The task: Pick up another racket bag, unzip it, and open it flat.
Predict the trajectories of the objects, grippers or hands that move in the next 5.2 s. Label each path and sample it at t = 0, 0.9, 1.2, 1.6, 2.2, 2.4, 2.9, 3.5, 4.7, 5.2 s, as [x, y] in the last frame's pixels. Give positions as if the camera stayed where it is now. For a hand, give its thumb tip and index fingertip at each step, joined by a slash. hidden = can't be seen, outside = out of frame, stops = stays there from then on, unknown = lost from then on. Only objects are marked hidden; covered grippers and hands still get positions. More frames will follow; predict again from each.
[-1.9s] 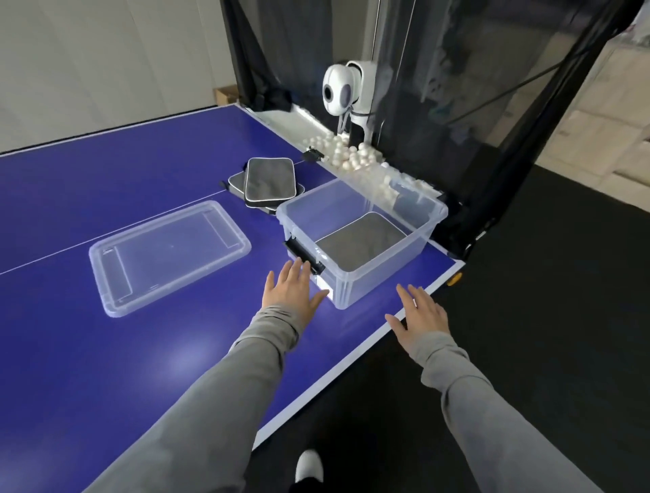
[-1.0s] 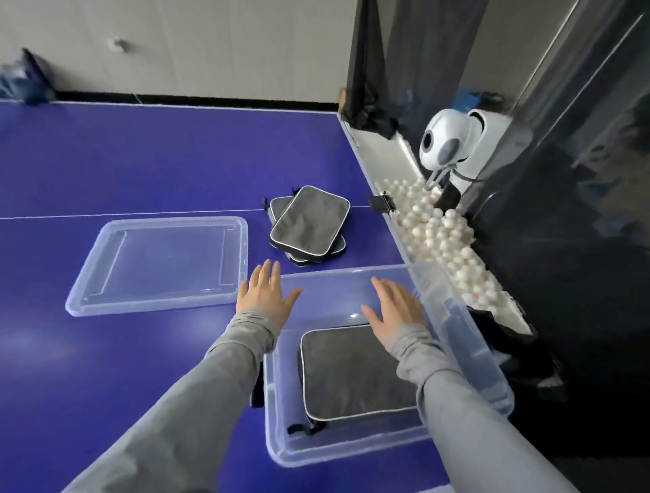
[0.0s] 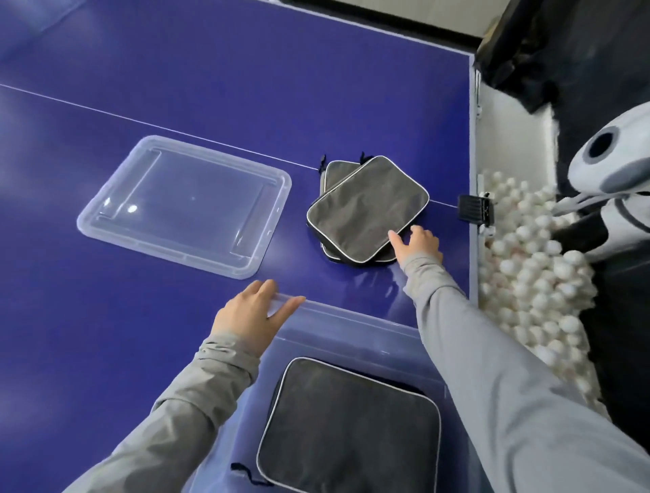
grey zippered racket bag with white piping: [368, 209] [371, 203] [369, 215] [387, 232] [135, 395] outside outside outside outside outside
left hand: [299, 297]/[272, 300] [306, 302]/[273, 300] [299, 296]/[272, 297] [258, 261]/[260, 264] outside outside outside outside outside outside
right hand: [391, 232]/[411, 231] [387, 214]/[413, 209] [393, 213]/[418, 200] [444, 240]/[479, 212] [203, 414]/[220, 357] [30, 471]/[50, 407] outside outside outside outside

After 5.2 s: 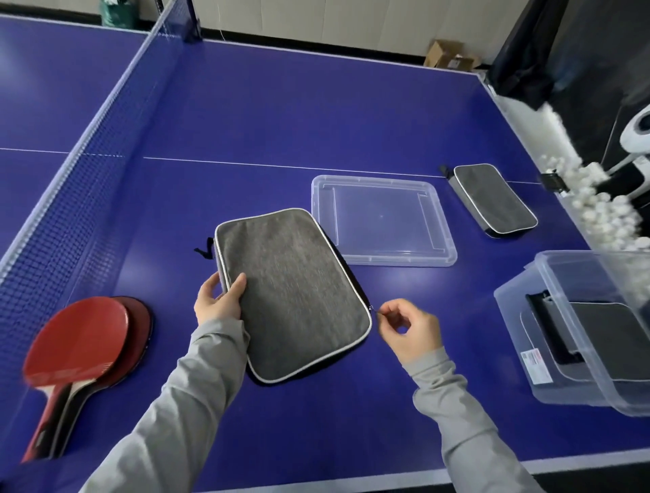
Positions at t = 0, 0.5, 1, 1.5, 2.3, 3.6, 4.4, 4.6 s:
grey zippered racket bag with white piping: [292, 293] [293, 289] [299, 294] [329, 338] [381, 342] [341, 372] stops
left hand: [241, 272]/[223, 269] [245, 289]/[217, 298] [259, 299]/[234, 313] [282, 314]/[272, 303] [387, 331]/[374, 305] [266, 363]/[246, 332] [285, 379]/[267, 345] [205, 387]/[182, 368]
right hand: [380, 317]/[380, 315] [364, 359]/[365, 358] [331, 377]/[333, 374] [419, 324]/[410, 319] [386, 346]/[381, 326] [415, 369]/[427, 345] [363, 385]/[371, 343] [363, 384]/[374, 343]

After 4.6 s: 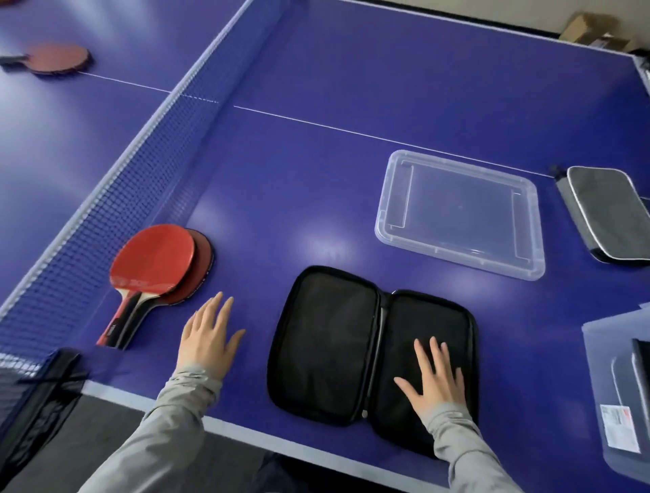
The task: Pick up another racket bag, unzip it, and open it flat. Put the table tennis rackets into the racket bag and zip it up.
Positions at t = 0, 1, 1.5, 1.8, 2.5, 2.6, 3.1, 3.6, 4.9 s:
stacked pair of red table tennis rackets: [155, 271] [156, 271] [172, 271] [190, 263] [367, 312] [391, 324] [424, 352] [425, 345] [427, 352]
left hand: [243, 330]/[227, 307] [139, 333]/[123, 329] [157, 327]/[142, 325] [176, 322]/[161, 322] [352, 379]/[339, 375] [378, 394]/[365, 391] [419, 421]/[404, 415] [426, 414]/[412, 410] [403, 443]/[399, 427]
right hand: [396, 377]/[418, 340] [386, 374]/[410, 339] [387, 373]/[410, 339] [390, 376]/[415, 342] [450, 396]/[473, 359] [454, 399]/[476, 362] [460, 415]/[476, 376] [460, 417]/[476, 378] [440, 471]/[445, 462]

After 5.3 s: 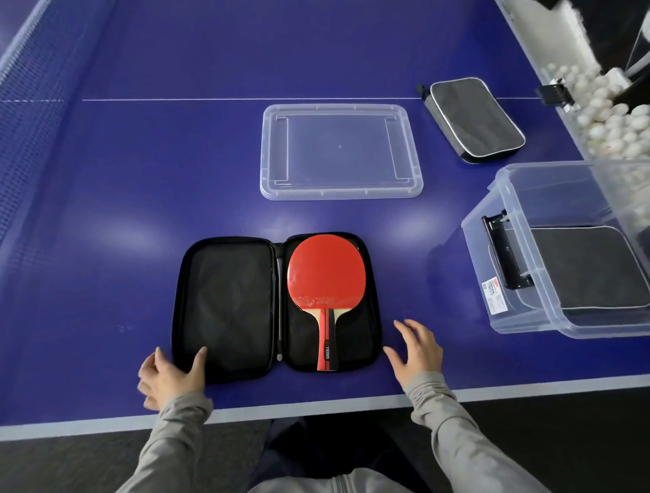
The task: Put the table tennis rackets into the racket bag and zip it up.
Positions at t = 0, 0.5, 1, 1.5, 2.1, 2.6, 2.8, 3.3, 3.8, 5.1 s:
grey zippered racket bag with white piping: [277, 306] [284, 300] [317, 291] [332, 304] [337, 305] [345, 301] [340, 288] [319, 241] [306, 235] [303, 262]
left hand: [203, 350]/[164, 351] [238, 350]/[224, 325] [339, 356]/[325, 320] [299, 295]/[276, 288] [317, 290]/[300, 289] [326, 286]/[299, 274] [324, 275]/[293, 271] [306, 236]/[274, 254] [292, 228]/[256, 246] [278, 259]/[250, 256]
right hand: [387, 346]/[396, 322] [376, 320]/[383, 301] [342, 308]/[354, 286] [369, 314]/[378, 305] [378, 315]/[384, 294] [387, 305]/[391, 282] [393, 292]/[407, 269] [342, 307]/[358, 316] [360, 308]/[367, 318] [397, 266]/[402, 267]

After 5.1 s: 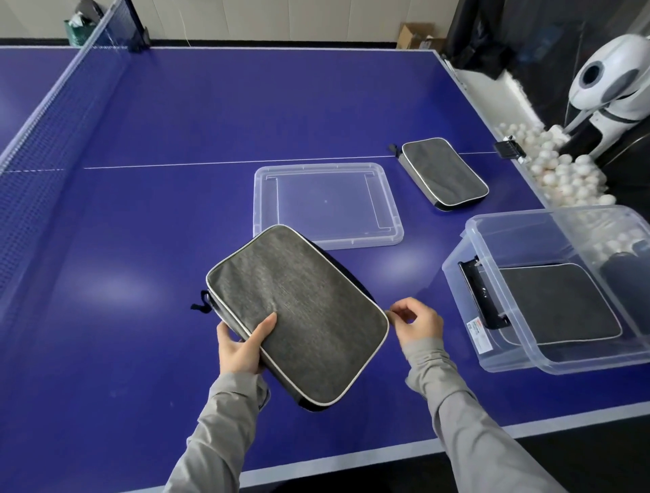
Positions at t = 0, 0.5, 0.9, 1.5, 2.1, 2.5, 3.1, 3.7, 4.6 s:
grey zippered racket bag with white piping: [298, 314] [308, 313] [322, 329] [315, 335] [315, 327] [313, 329] [303, 306] [308, 256] outside
left hand: [275, 315]/[247, 313] [282, 319]/[257, 298] [296, 331]/[276, 294] [297, 341]/[279, 299] [304, 333]/[293, 286] [314, 333]/[309, 284] [288, 304]/[261, 279] [288, 277]/[272, 268] [580, 347]/[531, 283]
right hand: [385, 313]/[390, 314] [371, 294]/[380, 297] [376, 284]/[381, 282] [386, 284]/[385, 279] [392, 254]/[386, 251] [361, 247]/[352, 245] [364, 276]/[384, 253] [371, 292]/[400, 274] outside

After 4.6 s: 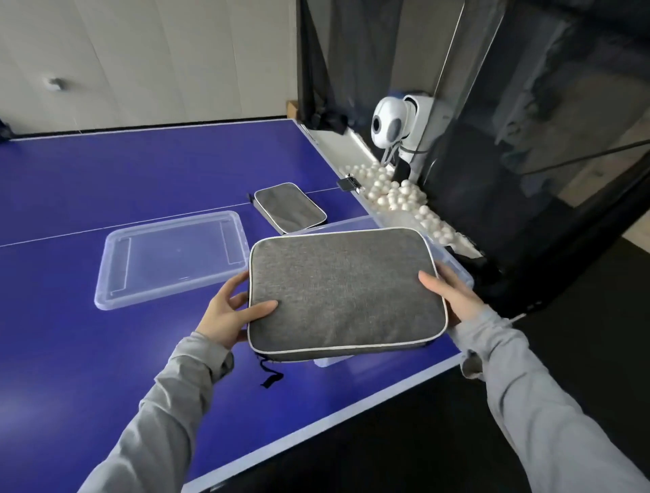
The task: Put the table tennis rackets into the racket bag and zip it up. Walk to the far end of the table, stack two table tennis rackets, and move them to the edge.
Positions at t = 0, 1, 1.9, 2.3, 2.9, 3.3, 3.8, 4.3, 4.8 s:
grey zippered racket bag with white piping: [346, 293] [370, 274] [372, 281] [373, 287] [373, 287] hidden hidden hidden hidden
left hand: [273, 308]/[259, 271] [343, 288]/[313, 280] [341, 296]/[310, 286] [323, 267]/[301, 252] outside outside outside outside unknown
right hand: [419, 274]/[413, 256] [398, 266]/[401, 255] [396, 274]/[405, 250] [360, 261]/[354, 241] [226, 459]/[196, 442] outside outside outside unknown

